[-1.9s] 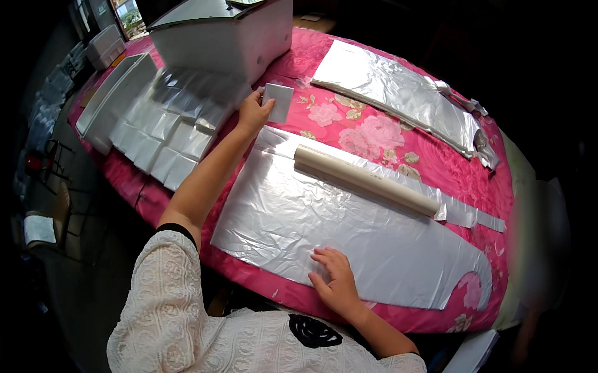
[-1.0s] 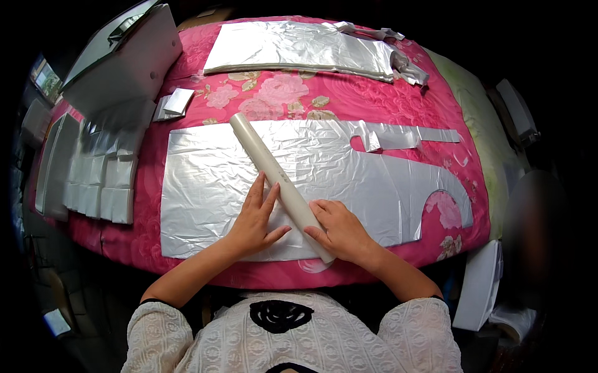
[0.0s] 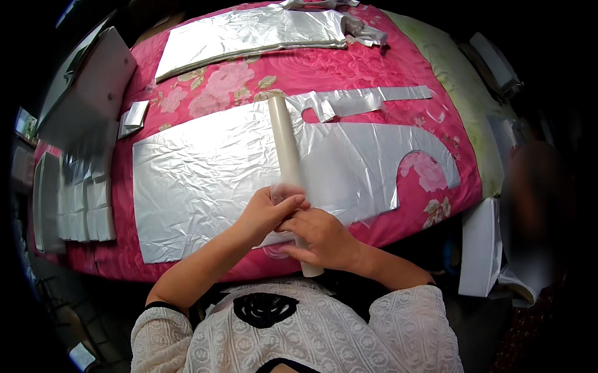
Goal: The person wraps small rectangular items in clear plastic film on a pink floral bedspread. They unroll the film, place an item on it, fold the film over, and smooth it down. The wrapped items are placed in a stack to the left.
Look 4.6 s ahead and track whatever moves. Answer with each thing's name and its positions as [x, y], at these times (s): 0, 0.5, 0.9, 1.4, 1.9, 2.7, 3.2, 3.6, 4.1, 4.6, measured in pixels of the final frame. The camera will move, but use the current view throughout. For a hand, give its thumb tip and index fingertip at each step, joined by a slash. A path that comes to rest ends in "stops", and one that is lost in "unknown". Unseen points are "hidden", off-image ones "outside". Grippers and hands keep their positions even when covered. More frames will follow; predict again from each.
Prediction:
white plastic pipe: [292, 177] [292, 184] [302, 186] [297, 185] [285, 174] [285, 174] [221, 207] [145, 223] [138, 230] [184, 226]
thin white plastic apron: [266, 173] [243, 182] [229, 183] [227, 180] [228, 178] [213, 183] [227, 176] [166, 185] [161, 194] [201, 199]
left hand: [295, 199]/[296, 191] [157, 199]/[158, 197] [271, 207]/[274, 175] [292, 213]/[284, 175] [294, 212]/[284, 177] [298, 208]/[285, 172] [181, 223]/[162, 189] [160, 274]/[143, 255] [164, 296]/[181, 270] [197, 279]/[207, 269]
right hand: [290, 237]/[295, 223] [308, 265]/[324, 260] [317, 265]/[333, 264] [282, 115]/[283, 118] [419, 66]/[409, 63] [253, 207]/[241, 177] [222, 271]/[211, 253] [161, 233]/[150, 215] [132, 203]/[143, 186] [172, 184]/[185, 173]

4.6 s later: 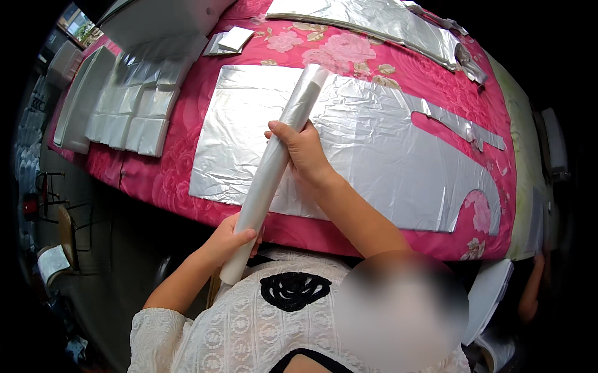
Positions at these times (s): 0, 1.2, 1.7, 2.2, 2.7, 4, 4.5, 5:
white plastic pipe: [272, 171] [297, 249] [329, 177] [329, 177] [357, 164] [347, 95] stops
thin white plastic apron: [281, 149] [361, 143] [334, 144] [330, 149] [326, 178] [326, 177] [330, 147] [331, 141]
left hand: [257, 232]/[263, 223] [229, 278]/[241, 261] [302, 228]/[320, 202] [320, 260]/[330, 214] [325, 259]/[336, 220] [301, 223]/[315, 191] [318, 180]/[316, 142] [322, 196]/[325, 160]
right hand: [272, 122]/[282, 116] [411, 97]/[410, 101] [360, 97]/[360, 100] [337, 192]/[330, 165] [374, 178]/[367, 151] [338, 198]/[328, 185] [341, 161]/[342, 172] [340, 170]/[334, 146]

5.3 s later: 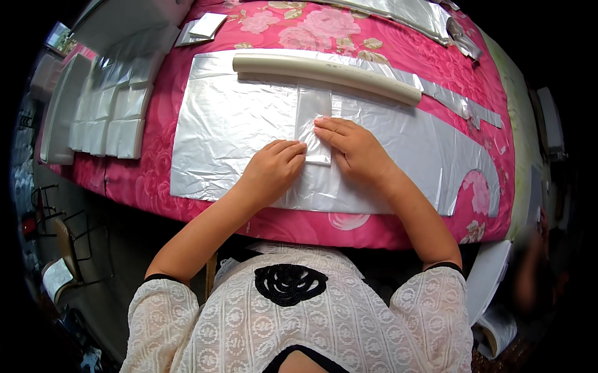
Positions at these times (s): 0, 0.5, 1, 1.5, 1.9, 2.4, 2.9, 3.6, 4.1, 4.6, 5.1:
white plastic pipe: [329, 72] [329, 72] [329, 72] [329, 72] [329, 72] [329, 72] [329, 72] [329, 72] [332, 94] [382, 150] [393, 153]
thin white plastic apron: [313, 129] [310, 171] [307, 150] [316, 150] [314, 148] [276, 169] [238, 191] [211, 23] [219, 22] stops
thin white plastic apron: [276, 121] [276, 121] [276, 121] [276, 121] [276, 121] [276, 121] [276, 121] [276, 121] [276, 121] [341, 136] [368, 141]
left hand: [298, 166]/[302, 157] [288, 208]/[307, 182] [292, 157]/[269, 123] [325, 179]/[310, 129] [328, 184]/[302, 125] [240, 238]/[245, 235] [239, 197]/[239, 185] [220, 51]/[209, 36] [330, 159]/[329, 109] [380, 209]/[388, 167] [397, 204]/[403, 166]
right hand: [334, 147]/[318, 130] [330, 188]/[315, 180] [317, 149]/[329, 163] [318, 147]/[328, 159] [334, 161]/[341, 145] [232, 205]/[233, 168] [260, 199]/[261, 191] [308, 191]/[305, 165] [371, 151]/[376, 123] [473, 167]/[478, 157] [444, 169]/[450, 172]

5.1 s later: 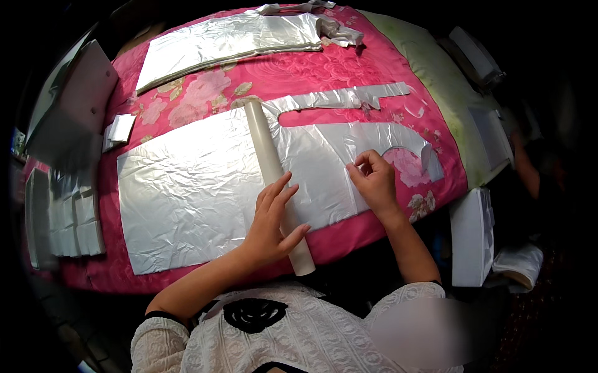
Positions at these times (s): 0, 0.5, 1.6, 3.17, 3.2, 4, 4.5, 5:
white plastic pipe: [275, 182] [270, 186] [285, 189] [290, 178] [290, 178] [269, 193] [182, 221] [149, 230]
thin white plastic apron: [248, 182] [224, 188] [218, 191] [212, 179] [209, 181] [208, 181] [200, 191] [161, 191]
left hand: [303, 223]/[296, 187] [168, 212]/[171, 213] [277, 210]/[268, 175] [285, 210]/[277, 176] [284, 210]/[275, 176] [240, 230]/[220, 180] [150, 281]/[136, 260] [181, 298]/[157, 276]
right hand: [351, 168]/[359, 166] [295, 263]/[316, 252] [296, 242]/[317, 244] [118, 259]/[116, 218] [119, 268]/[111, 226] [265, 239]/[246, 207] [174, 233]/[160, 215] [132, 226]/[127, 193]

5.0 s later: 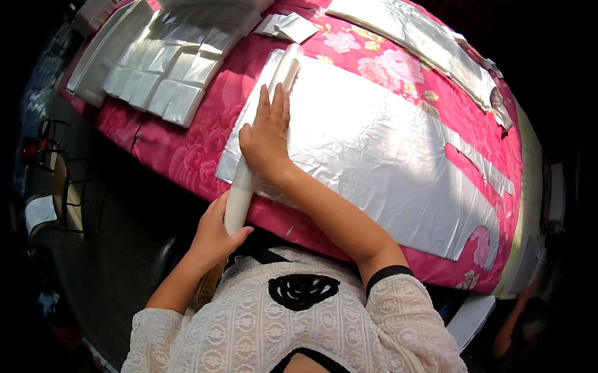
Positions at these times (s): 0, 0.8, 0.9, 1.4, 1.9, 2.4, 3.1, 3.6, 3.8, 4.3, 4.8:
white plastic pipe: [257, 140] [336, 131] [333, 131] [330, 134] [355, 142] [308, 182] [305, 209] [288, 241] [337, 222] [367, 196] [375, 193]
thin white plastic apron: [268, 107] [353, 111] [350, 112] [348, 116] [374, 124] [332, 162] [334, 190] [411, 163] [376, 171] [370, 163] [375, 164]
left hand: [250, 230]/[236, 192] [315, 236]/[313, 207] [313, 234]/[310, 206] [317, 234]/[315, 205] [315, 219]/[339, 213] [297, 224]/[298, 220] [278, 255]/[287, 245] [243, 270]/[252, 254] [288, 232]/[300, 207] [336, 262]/[361, 222] [339, 272]/[362, 231]
right hand: [248, 125]/[268, 89] [345, 150]/[331, 127] [341, 162]/[332, 145] [336, 191]/[337, 174] [336, 205]/[329, 188] [360, 185]/[359, 175] [382, 141]/[382, 147] [461, 137]/[458, 139] [426, 125]/[423, 128] [405, 115]/[403, 116] [382, 205]/[385, 177]

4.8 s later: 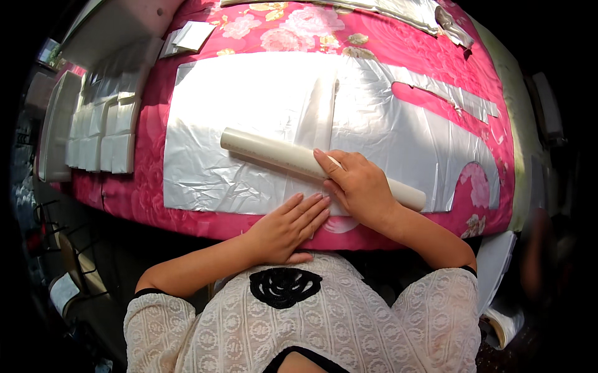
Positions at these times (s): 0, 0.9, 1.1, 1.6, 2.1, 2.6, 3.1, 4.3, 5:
white plastic pipe: [322, 167] [312, 94] [319, 70] stops
thin white plastic apron: [315, 135] [311, 159] [310, 160] [311, 167] [311, 162] [314, 132] [310, 131] [316, 157] [323, 154]
left hand: [314, 260]/[325, 210] [319, 250]/[335, 220] [305, 254]/[323, 225] [293, 248]/[298, 238] [300, 189]/[303, 160] [321, 200]/[310, 152] [304, 183]/[306, 155] [302, 162]/[281, 129] [332, 189]/[311, 130]
right hand: [332, 178]/[322, 148] [319, 100]/[303, 81] [324, 78]/[311, 57] [329, 200]/[311, 181] [328, 177]/[325, 169] [324, 153]/[329, 157] [325, 162]/[319, 136] [329, 157]/[335, 169] [342, 164]/[349, 145]

